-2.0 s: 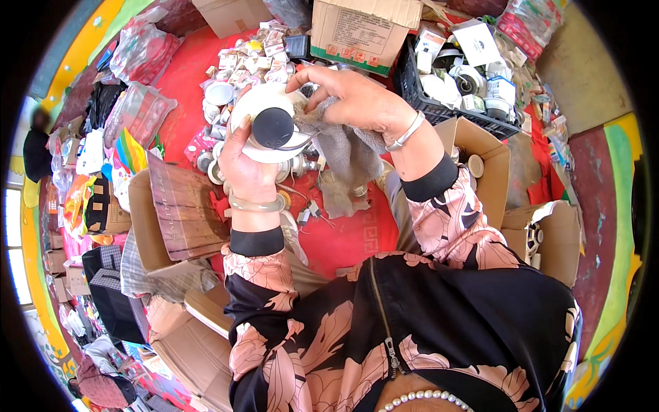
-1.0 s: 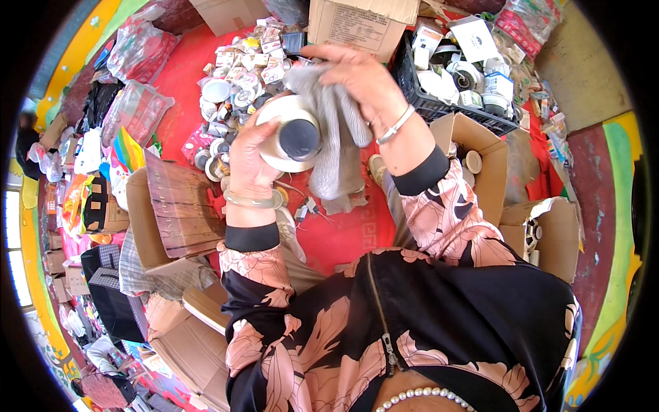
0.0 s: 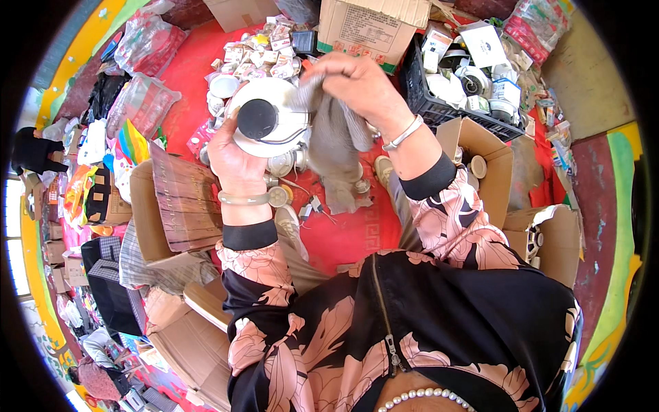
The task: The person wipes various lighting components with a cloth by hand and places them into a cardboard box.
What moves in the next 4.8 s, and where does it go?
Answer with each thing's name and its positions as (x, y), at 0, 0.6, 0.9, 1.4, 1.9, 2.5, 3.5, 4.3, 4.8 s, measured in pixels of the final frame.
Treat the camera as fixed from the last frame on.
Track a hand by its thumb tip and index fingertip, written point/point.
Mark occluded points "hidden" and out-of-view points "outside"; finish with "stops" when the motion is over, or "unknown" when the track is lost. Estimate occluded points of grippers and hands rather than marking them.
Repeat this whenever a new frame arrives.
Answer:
white round downlight with black back: (266, 117) (263, 122) (245, 116) (251, 111) (261, 111) (250, 105) (232, 109) (275, 115) (293, 135)
grey wiping cloth: (334, 134) (314, 131) (346, 119) (286, 146) (299, 144) (296, 176) (369, 95) (337, 129) (346, 141)
left hand: (231, 116)/(245, 88) (234, 113)/(245, 97) (221, 116)/(228, 99) (232, 112)/(242, 97) (239, 109)/(249, 95) (222, 111)/(236, 94) (196, 126)/(210, 97) (252, 117)/(251, 87) (287, 123)/(287, 91)
right hand: (324, 89)/(305, 80) (312, 110)/(289, 110) (336, 78)/(326, 72) (277, 120)/(275, 117) (280, 110)/(276, 103) (269, 139)/(261, 136) (360, 50)/(354, 48) (314, 102)/(302, 77) (322, 113)/(312, 99)

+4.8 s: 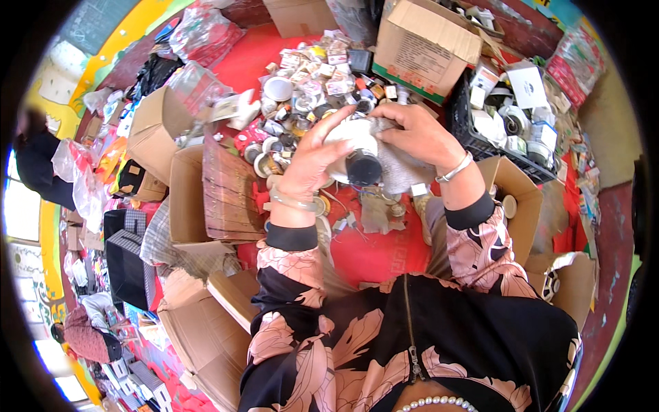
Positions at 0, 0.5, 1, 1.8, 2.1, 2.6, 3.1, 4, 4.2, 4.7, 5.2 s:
white round downlight with black back: (353, 150) (368, 95) (364, 125) (337, 123) (360, 150) (366, 130) (365, 107) (364, 127) (357, 131) (341, 131) (355, 141)
grey wiping cloth: (399, 165) (379, 159) (398, 163) (425, 108) (402, 165) (400, 163) (393, 156) (398, 164) (425, 125) (417, 119) (422, 158)
left hand: (352, 139)/(352, 109) (348, 124)/(353, 110) (333, 132)/(335, 135) (304, 126)/(310, 122) (330, 144)/(332, 146) (325, 124)/(333, 119) (351, 131)/(353, 109) (333, 122)/(347, 111) (321, 125)/(333, 112) (306, 126)/(317, 115) (326, 130)/(334, 124)
right hand: (382, 135)/(374, 120) (395, 102)/(388, 93) (391, 122)/(384, 109) (444, 85)/(435, 74) (394, 130)/(383, 115) (394, 117)/(385, 111) (398, 109)/(387, 106) (391, 121)/(381, 110) (430, 94)/(424, 85) (424, 106)/(419, 86) (416, 121)/(409, 114)

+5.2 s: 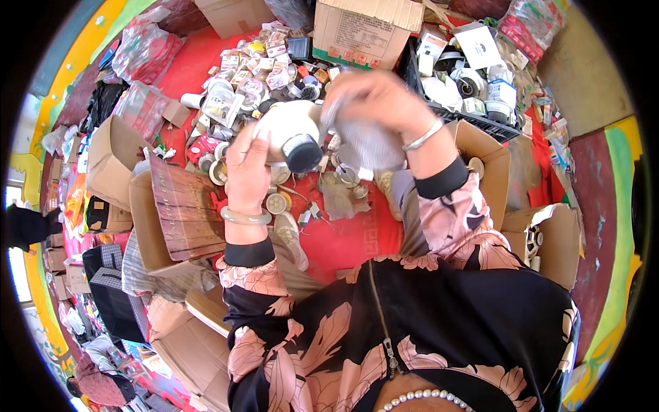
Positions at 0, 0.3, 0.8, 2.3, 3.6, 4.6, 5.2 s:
white round downlight with black back: (291, 134) (275, 126) (276, 128) (288, 103) (284, 119) (297, 128) (307, 143)
grey wiping cloth: (366, 139) (390, 97) (389, 78) (366, 93) (303, 98) (308, 110) (304, 94)
left hand: (259, 130)/(268, 121) (236, 123)/(247, 110) (245, 128)/(254, 116) (280, 132)/(286, 110) (244, 116)/(271, 92) (281, 123)/(291, 105) (281, 131)/(295, 109)
right hand: (353, 101)/(344, 95) (413, 44)/(410, 29) (397, 45)/(395, 34) (369, 67)/(351, 51) (315, 86)/(318, 66) (297, 136)/(306, 116) (291, 128)/(299, 109)

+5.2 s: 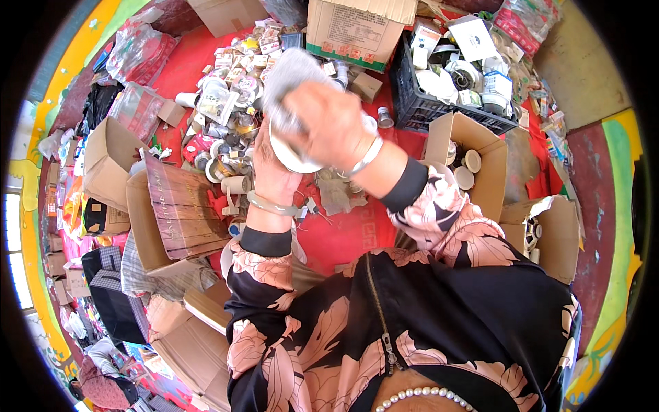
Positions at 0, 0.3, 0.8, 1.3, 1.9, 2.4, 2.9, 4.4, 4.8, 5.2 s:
white round downlight with black back: (299, 137) (245, 130) (274, 124) (270, 130) (265, 138) (249, 134) (267, 126) (432, 164) stops
grey wiping cloth: (293, 88) (376, 74) (284, 119) (302, 108) (371, 74) (321, 124) hidden (313, 176) (318, 172) (321, 176)
left hand: (271, 126)/(285, 104) (218, 122)/(230, 93) (245, 124)/(258, 101) (277, 130)/(291, 110) (237, 128)/(257, 103) (260, 113)/(247, 100) (276, 119)/(261, 97) (290, 158)/(296, 154) (297, 160)/(304, 156) (299, 161)/(305, 157)
right hand: (280, 122)/(288, 103) (407, 26)/(397, 24) (272, 167)/(273, 149) (280, 151)/(286, 134) (383, 36)/(378, 34) (306, 82)/(313, 77) (293, 104)/(293, 104) (436, 176)/(437, 175) (430, 188)/(436, 185) (439, 172)/(438, 170)

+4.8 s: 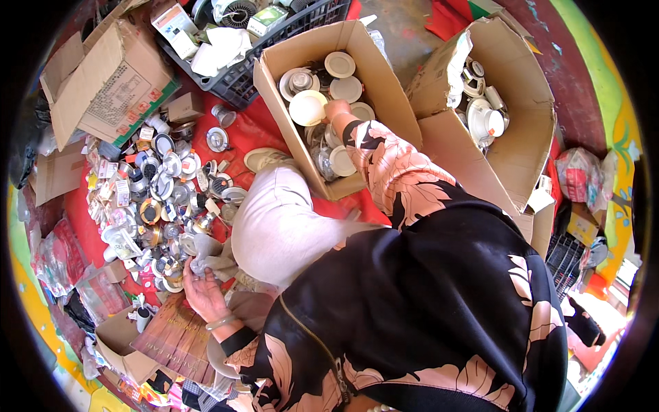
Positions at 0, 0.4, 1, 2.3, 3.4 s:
grey wiping cloth: (206, 255) (211, 255) (215, 256) (218, 259) (222, 256)
left hand: (184, 272)/(187, 257) (186, 272)/(188, 257) (192, 269)/(195, 256) (196, 270)/(201, 257) (219, 268)/(209, 255)
right hand: (327, 122)/(330, 113) (321, 101)/(319, 99) (314, 106)/(324, 105) (329, 103)/(327, 105) (315, 113)/(317, 93)

